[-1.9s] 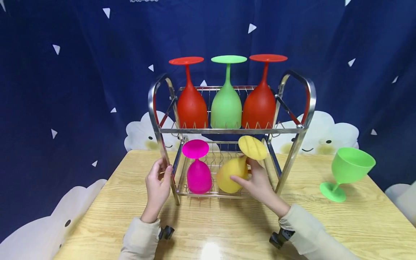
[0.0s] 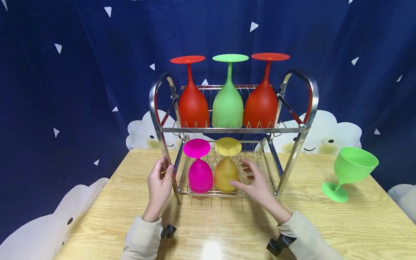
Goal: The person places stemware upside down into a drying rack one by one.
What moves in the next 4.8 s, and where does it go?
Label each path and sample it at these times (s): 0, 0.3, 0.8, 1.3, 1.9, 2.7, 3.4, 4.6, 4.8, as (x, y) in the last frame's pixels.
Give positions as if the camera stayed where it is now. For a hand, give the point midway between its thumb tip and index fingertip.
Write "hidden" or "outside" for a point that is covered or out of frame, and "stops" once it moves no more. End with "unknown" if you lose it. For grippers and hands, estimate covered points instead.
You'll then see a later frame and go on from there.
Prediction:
right hand: (237, 171) (244, 174) (263, 175) (288, 177) (313, 169) (358, 154) (361, 157) (363, 162) (362, 163)

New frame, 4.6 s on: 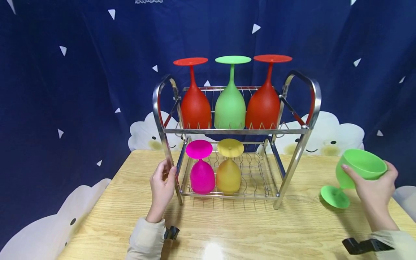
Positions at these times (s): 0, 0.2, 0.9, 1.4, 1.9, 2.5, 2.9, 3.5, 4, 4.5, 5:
green plastic goblet: (354, 174) (354, 175) (348, 183) (335, 190) (311, 197) (287, 205) (269, 210) (257, 216) (253, 216) (254, 211) (242, 195)
left hand: (175, 164) (175, 164) (176, 164) (176, 164) (176, 165) (175, 166) (193, 179) (236, 200) (244, 208) (237, 206) (214, 194)
right hand: (366, 163) (365, 165) (361, 173) (346, 179) (317, 186) (287, 195) (264, 206) (243, 213) (241, 213) (247, 208) (290, 186)

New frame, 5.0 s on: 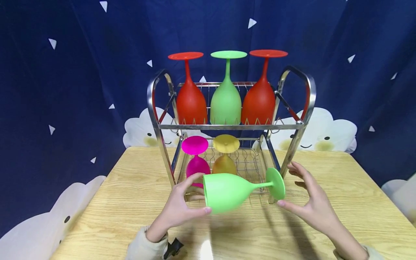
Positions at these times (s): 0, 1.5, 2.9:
green plastic goblet: (238, 191) (253, 186) (258, 166)
left hand: (210, 190) (222, 194) (167, 152)
right hand: (285, 181) (259, 183) (258, 169)

